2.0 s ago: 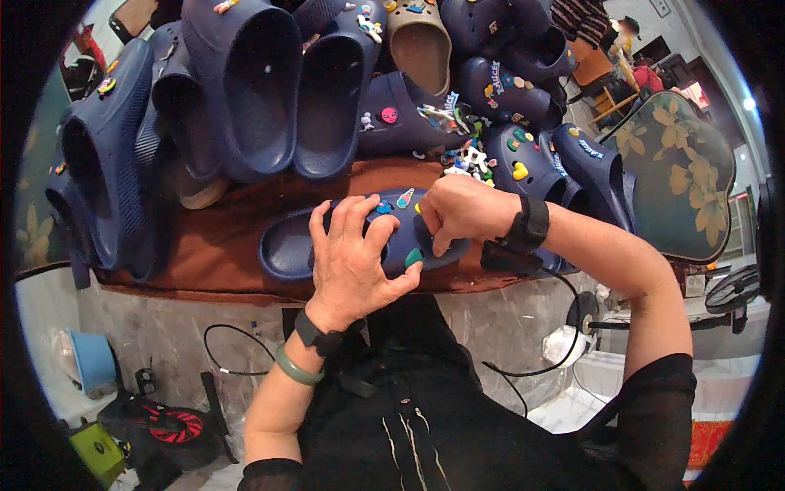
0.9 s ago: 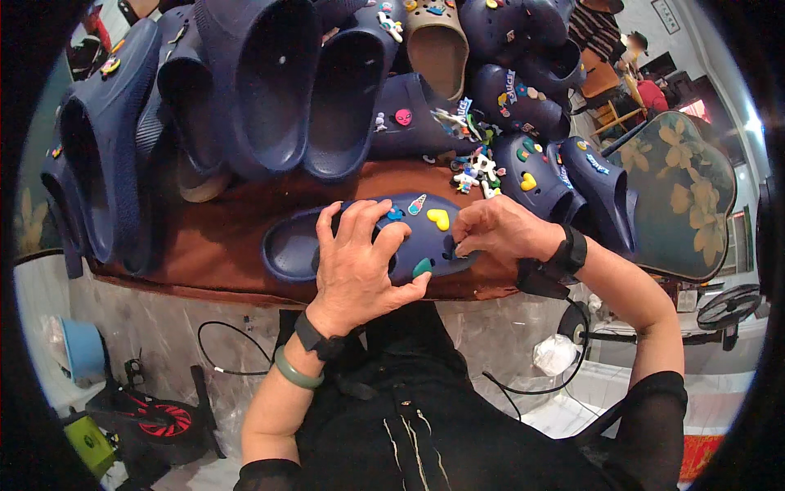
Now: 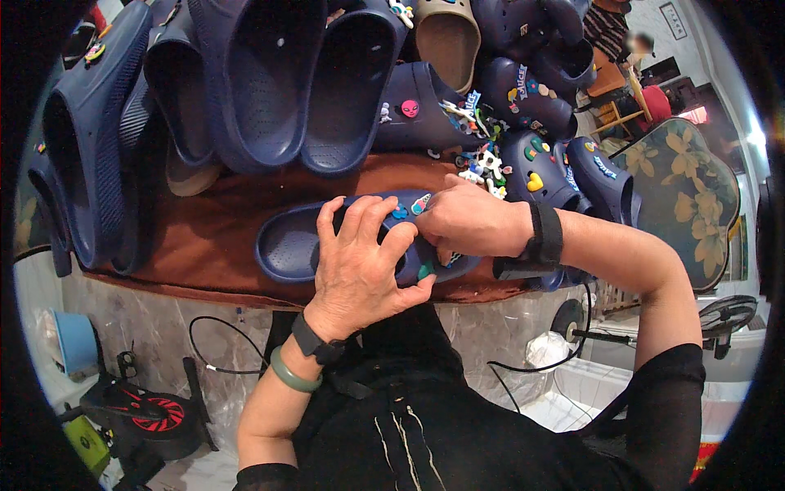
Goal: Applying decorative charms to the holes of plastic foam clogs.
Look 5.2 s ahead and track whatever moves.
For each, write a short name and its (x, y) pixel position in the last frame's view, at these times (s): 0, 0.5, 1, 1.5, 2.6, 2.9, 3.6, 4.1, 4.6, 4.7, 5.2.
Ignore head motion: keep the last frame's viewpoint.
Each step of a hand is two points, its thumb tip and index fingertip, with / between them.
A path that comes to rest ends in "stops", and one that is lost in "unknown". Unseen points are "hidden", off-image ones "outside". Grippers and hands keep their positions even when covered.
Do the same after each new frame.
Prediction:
navy clog with yellow heart charm: (368, 239) (368, 238) (378, 237) (379, 232) (378, 236) (374, 235) (369, 230) (435, 241) (665, 262) (656, 262) (650, 207)
blue and black charm: (450, 259) (452, 258) (454, 257) (454, 257) (454, 257) (454, 257) (442, 257) (504, 296) (667, 295) (657, 289) (656, 243)
left hand: (421, 277)/(409, 235) (419, 276)/(408, 233) (413, 275)/(402, 234) (407, 273)/(398, 231) (408, 272)/(399, 230) (413, 273)/(402, 232) (392, 276)/(386, 217) (400, 289)/(363, 238) (394, 307)/(394, 263) (397, 308)/(398, 266) (395, 311)/(397, 274)
right hand: (450, 260)/(441, 244) (442, 263)/(440, 240) (461, 181)/(457, 168) (431, 165)/(432, 155) (455, 231)/(453, 228) (445, 230)/(445, 204) (432, 224)/(441, 204) (502, 274)/(482, 243) (678, 303)/(685, 291) (670, 295)/(683, 287) (666, 253)/(667, 247)

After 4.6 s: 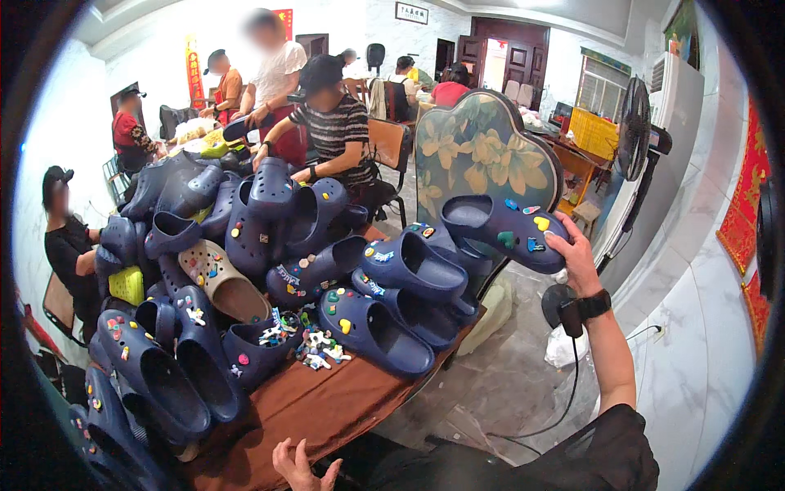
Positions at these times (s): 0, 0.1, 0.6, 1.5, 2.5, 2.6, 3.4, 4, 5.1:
navy clog with yellow heart charm: (507, 231) (504, 238) (463, 211) (444, 239) stops
navy clog with small pink-and-white charm: (271, 189) (271, 189) (271, 189) (271, 189) (260, 263) (264, 284) (282, 447) (292, 440) (290, 440)
blue and black charm: (535, 245) (525, 252) (494, 224) hidden (456, 256) stops
left hand: (334, 461)/(301, 440) (339, 460)/(307, 440) (339, 462)/(312, 444) (346, 470)/(333, 440) outside/(287, 470) outside/(280, 469) (308, 460)/(301, 473) (328, 454)/(316, 461) (326, 451)/(312, 458)
right hand: (547, 238)/(550, 215) (539, 240)/(548, 213) (504, 221)/(509, 209) (327, 200)/(310, 200) (313, 269)/(302, 255) (322, 284)/(307, 269) (314, 364)/(311, 358) (287, 368)/(268, 351) (302, 359)/(285, 343)

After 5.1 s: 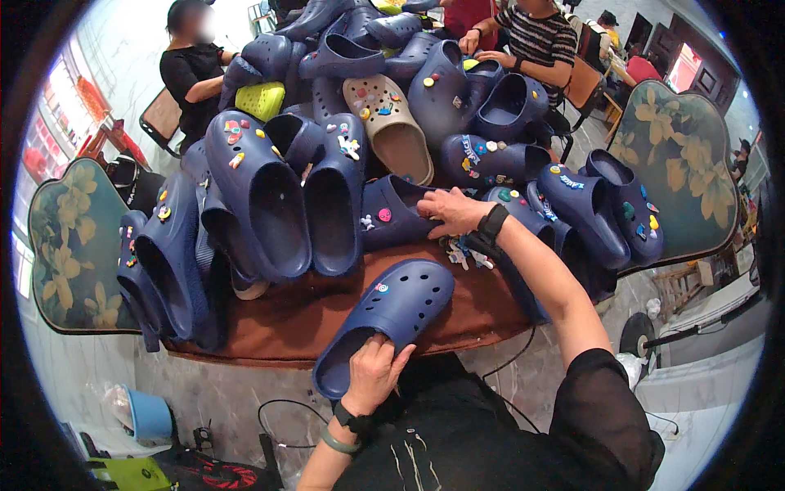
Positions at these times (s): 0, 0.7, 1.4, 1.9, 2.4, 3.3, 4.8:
navy clog with small pink-and-white charm: (385, 323) (383, 318) (391, 330) (390, 338) (390, 340) (390, 339) (385, 324)
white and blue cartoon charm: hidden hidden (425, 275) (408, 299) (399, 306) (392, 319) (383, 294)
left hand: (412, 350)/(393, 350) (407, 349)/(383, 337) (408, 368)/(385, 324) (405, 375)/(394, 326) (405, 375)/(393, 324) (406, 373)/(387, 320) (397, 351)/(370, 299)
right hand: (434, 240)/(425, 216) (480, 241)/(478, 235) (441, 279)/(432, 272) (423, 303)/(413, 294) (411, 309)/(406, 301) (417, 328)/(408, 323) (406, 336)/(398, 289)

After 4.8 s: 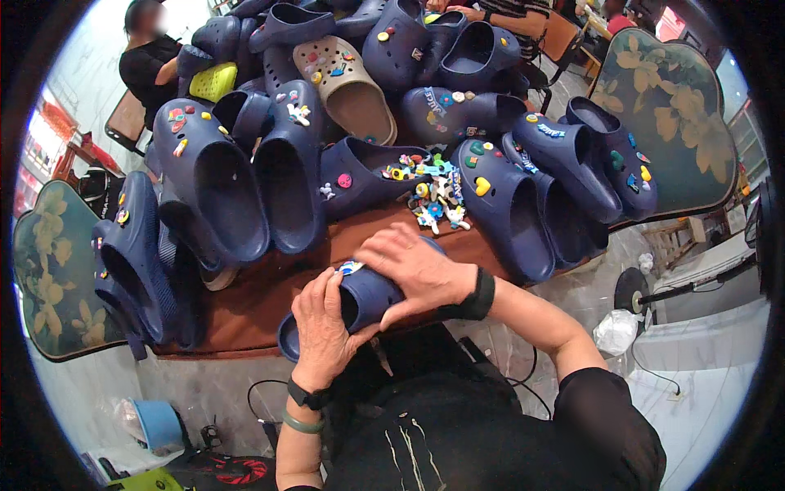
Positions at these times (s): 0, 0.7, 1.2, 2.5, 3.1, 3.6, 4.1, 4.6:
white and blue cartoon charm: (351, 266) (331, 273) stops
white puppy charm with blue hat: hidden (415, 216) (375, 297) (377, 282) (379, 279) (386, 298) stops
round cream charm: hidden hidden hidden hidden hidden hidden (414, 230) (392, 250)
left hand: (375, 326)/(338, 273) (382, 313)/(335, 275) (385, 311)/(338, 275) (377, 322)/(336, 278) (377, 321)/(339, 274) (372, 318)/(332, 276) (377, 329)/(347, 280) (379, 331)/(349, 281)
right hand: (381, 310)/(367, 260) (439, 220)/(429, 208) (404, 298)/(395, 288) (410, 293)/(396, 277) (407, 297)/(398, 280) (425, 250)/(425, 249) (419, 242)/(416, 233) (408, 262)/(403, 256)

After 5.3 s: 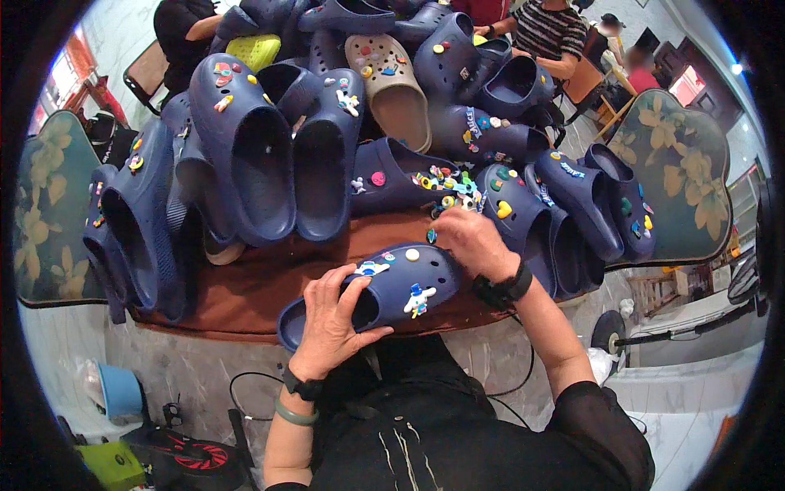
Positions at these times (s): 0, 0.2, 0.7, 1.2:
small yellow charm: hidden hidden (455, 229) (438, 264)
right hand: (443, 238)/(433, 229) (455, 209)/(447, 197) (460, 231)/(454, 228) (452, 278)/(445, 267)

